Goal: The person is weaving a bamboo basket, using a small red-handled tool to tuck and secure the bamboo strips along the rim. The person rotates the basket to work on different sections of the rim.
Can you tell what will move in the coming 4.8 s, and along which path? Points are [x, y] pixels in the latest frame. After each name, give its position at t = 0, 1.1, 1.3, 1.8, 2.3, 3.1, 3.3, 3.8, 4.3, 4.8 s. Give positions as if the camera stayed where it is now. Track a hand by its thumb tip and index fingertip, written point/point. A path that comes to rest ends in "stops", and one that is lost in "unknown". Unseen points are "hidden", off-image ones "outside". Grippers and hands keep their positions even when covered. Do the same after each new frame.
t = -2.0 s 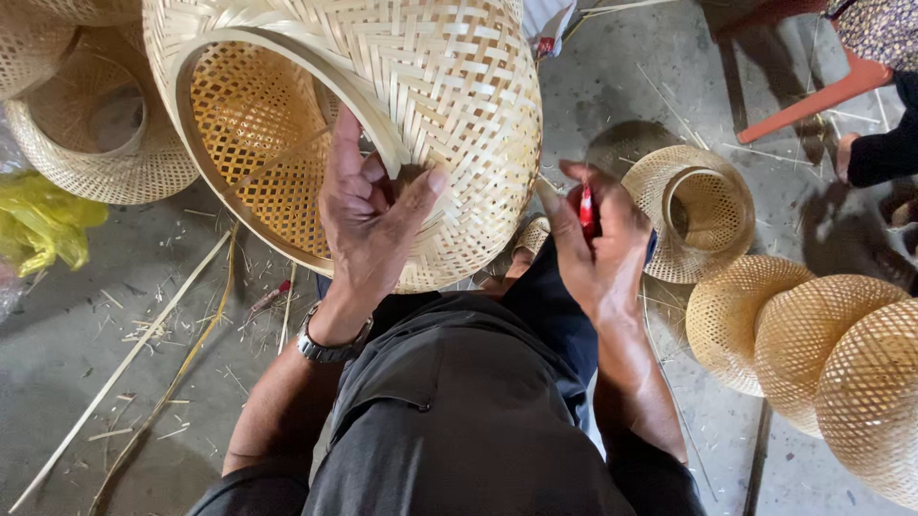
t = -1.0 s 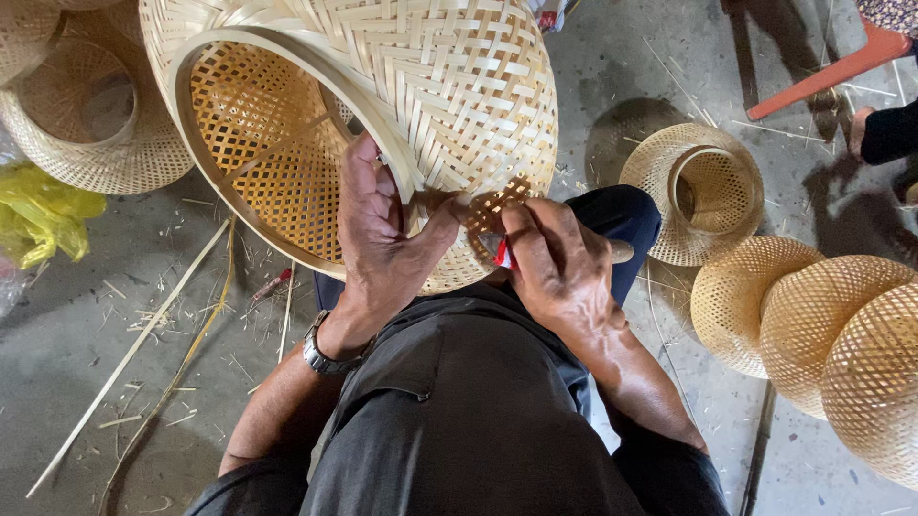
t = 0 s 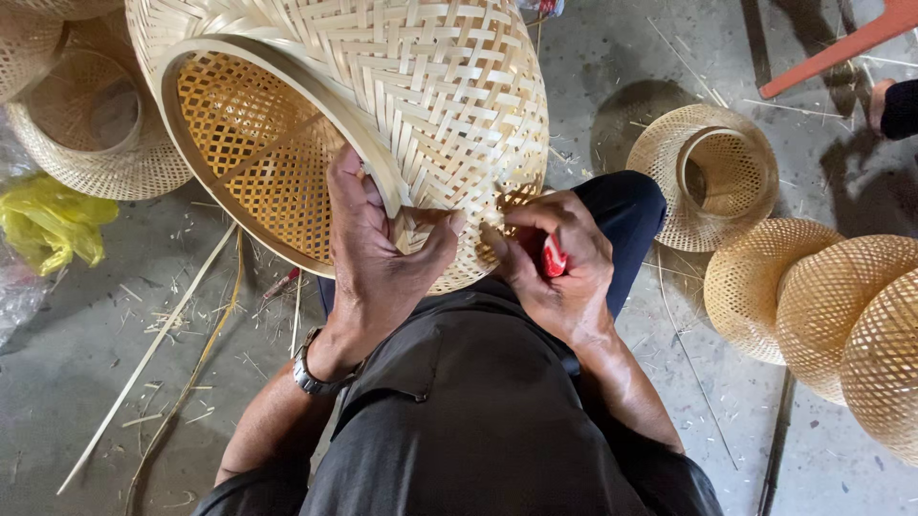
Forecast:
large woven bamboo basket: [349, 126] [348, 127] [349, 126] [346, 125] [333, 127] [347, 112] [355, 108] [337, 77] [306, 64] [269, 66]
small red glue tube: [554, 255] [524, 249] [523, 245] [513, 248] [514, 249] [554, 185] [562, 195] [560, 183] [535, 158] [528, 167]
metal-handled knife: hidden [487, 220] [488, 222] [483, 217] [486, 211] [536, 272] [541, 278] [536, 262] [506, 255] [512, 257]
left hand: [457, 216]/[380, 131] [452, 218]/[386, 138] [457, 219]/[390, 142] [460, 218]/[400, 148] [451, 211]/[392, 130] [298, 75]/[317, 86] [275, 40]/[301, 70] outside [263, 34]/outside [299, 66]/[309, 7]
right hand: [491, 234]/[514, 211] [492, 245]/[495, 209] [502, 246]/[498, 206] [493, 237]/[504, 208] [493, 230]/[509, 206] [497, 196]/[535, 129] [515, 196]/[527, 135] [504, 183]/[514, 137] [493, 159]/[504, 104] [488, 171]/[491, 121]

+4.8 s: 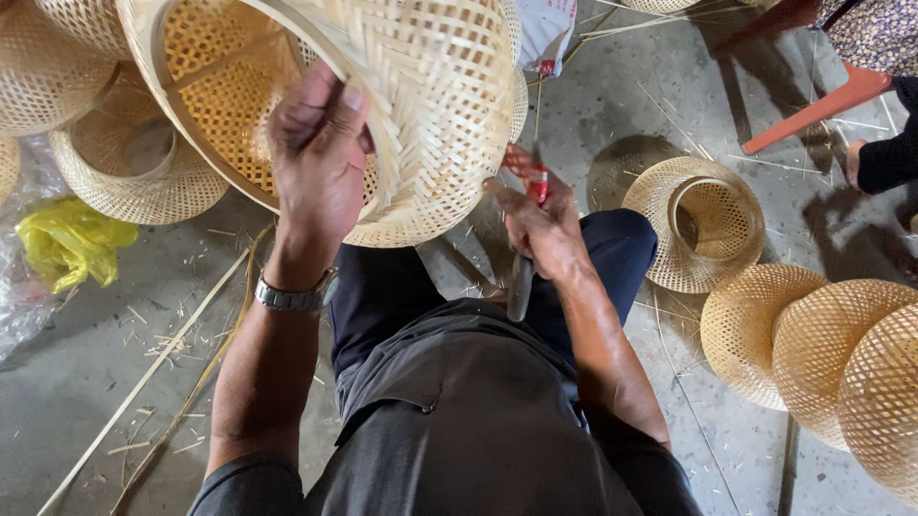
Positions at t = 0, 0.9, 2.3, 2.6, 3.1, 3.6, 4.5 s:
large woven bamboo basket: [327, 93] [351, 109] [313, 104] [313, 89] [287, 88] [327, 106] [335, 112]
small red glue tube: [536, 188] [550, 166] [541, 223] [516, 196] [538, 163] [540, 174] [537, 188]
metal-handled knife: [522, 269] [537, 245] [547, 264] [547, 264] [545, 264] [525, 251] [542, 277]
left hand: [352, 93]/[363, 48] [298, 102]/[344, 62] [355, 81]/[358, 58] [366, 98]/[365, 75] [398, 132]/[395, 106] [449, 175]/[418, 129] [450, 181]/[414, 116]
right hand: [501, 190]/[504, 148] [500, 185]/[524, 115] [549, 190]/[528, 177] [518, 199]/[530, 155] [521, 166]/[531, 128] [491, 181]/[518, 122] [566, 193]/[551, 162]

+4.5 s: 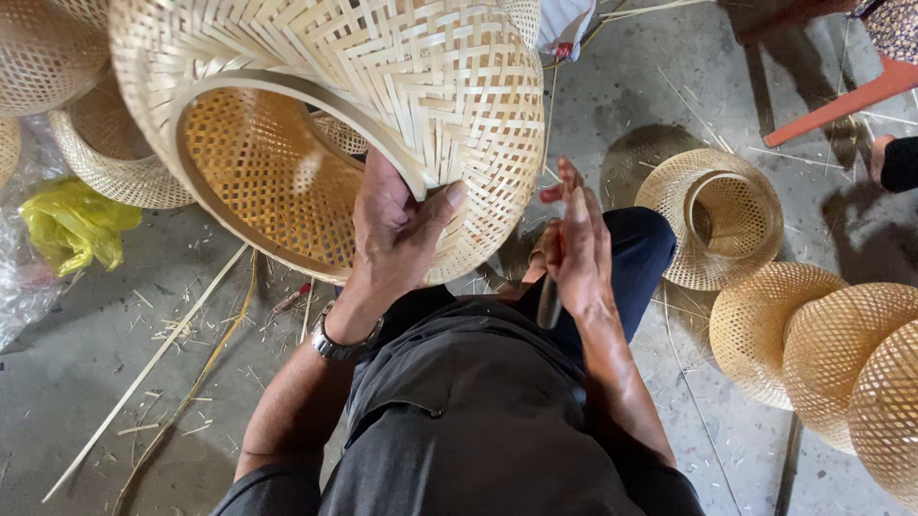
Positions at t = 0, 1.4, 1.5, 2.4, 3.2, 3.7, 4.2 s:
large woven bamboo basket: [337, 115] [329, 112] [329, 112] [323, 112] [347, 119] [371, 102] [323, 97]
small red glue tube: [551, 193] [531, 198] [528, 200] [522, 192] [683, 31] [592, 165] [583, 224]
metal-handled knife: [552, 287] [733, 223] [730, 225] [717, 220] [634, 266] [601, 285] hidden
left hand: [458, 189]/[422, 121] [499, 192]/[479, 99] [496, 189]/[480, 100] [497, 186]/[484, 99] [484, 187]/[469, 96] [460, 163]/[428, 80] [451, 166]/[401, 100]
right hand: [581, 201]/[567, 165] [540, 218]/[511, 151] [540, 220]/[506, 164] [530, 215]/[496, 162] [674, 65]/outside [582, 180]/[580, 145] [530, 201]/[546, 171]

